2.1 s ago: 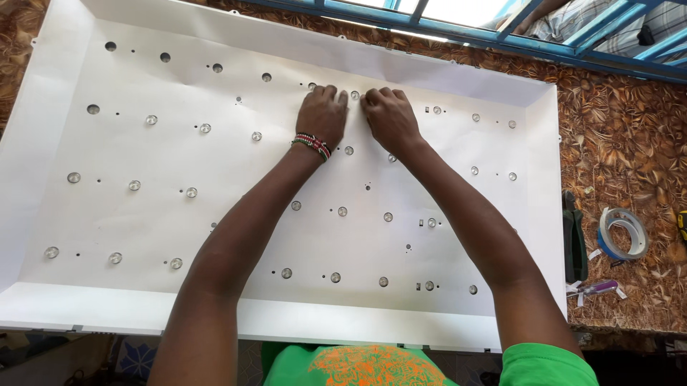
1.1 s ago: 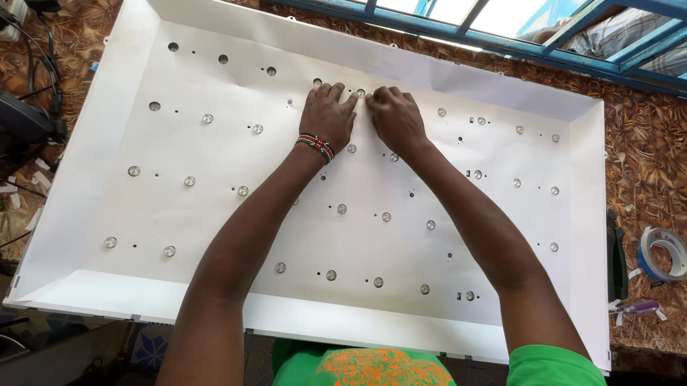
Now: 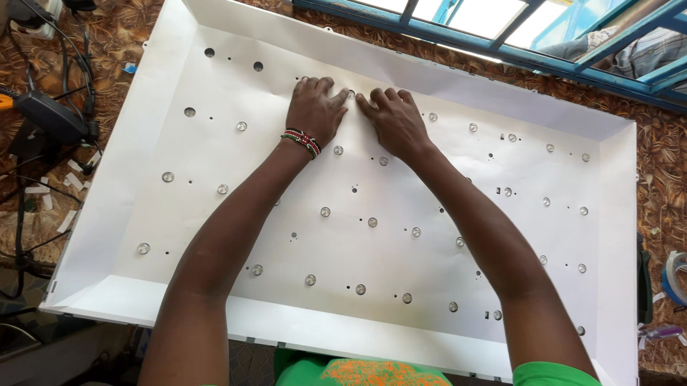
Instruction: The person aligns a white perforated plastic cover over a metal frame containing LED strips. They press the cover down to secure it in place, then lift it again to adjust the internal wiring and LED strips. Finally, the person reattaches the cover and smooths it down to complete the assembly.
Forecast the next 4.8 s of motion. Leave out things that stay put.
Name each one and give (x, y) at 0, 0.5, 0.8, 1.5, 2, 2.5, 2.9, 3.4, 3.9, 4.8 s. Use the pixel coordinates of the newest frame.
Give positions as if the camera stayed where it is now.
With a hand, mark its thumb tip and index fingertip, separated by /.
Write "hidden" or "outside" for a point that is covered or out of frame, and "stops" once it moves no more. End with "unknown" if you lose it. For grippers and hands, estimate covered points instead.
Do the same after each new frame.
white perforated plastic cover sheet: (396, 197) (396, 200) (394, 199) (393, 198) (387, 196) (383, 197) (384, 191) (378, 193) (372, 191) (335, 177)
left hand: (351, 112)/(350, 92) (350, 113)/(352, 94) (358, 125)/(349, 91) (312, 112)/(294, 75) (309, 80)/(304, 80) (305, 82)/(304, 84) (280, 93)/(269, 72) (253, 104)/(247, 79) (217, 80)/(205, 52) (204, 64)/(155, 36)
right hand: (376, 119)/(358, 105) (374, 111)/(353, 106) (356, 120)/(356, 104) (328, 109)/(306, 93) (322, 113)/(308, 97) (325, 103)/(301, 91) (324, 111)/(294, 90) (282, 95)/(258, 80) (273, 87)/(249, 77) (241, 78)/(201, 65)

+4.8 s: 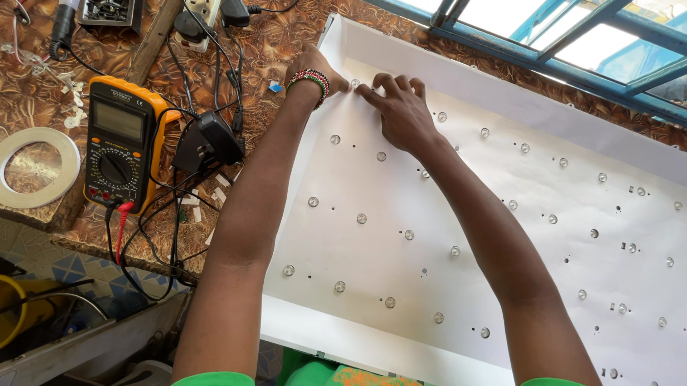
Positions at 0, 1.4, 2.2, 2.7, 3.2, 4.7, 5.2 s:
white perforated plastic cover sheet: (482, 222) (530, 246) (528, 244) (529, 243) (529, 243) (534, 255) (537, 255)
left hand: (357, 92)/(310, 58) (487, 140)/(484, 136) (471, 160)/(488, 145) (472, 164)/(489, 144) (501, 135)/(500, 130) (388, 110)/(374, 95) (356, 94)/(357, 91)
right hand: (395, 111)/(360, 94) (491, 140)/(489, 140) (514, 162)/(494, 147) (517, 164)/(496, 148) (500, 214)/(490, 187) (492, 364)/(497, 342) (492, 377)/(495, 351)

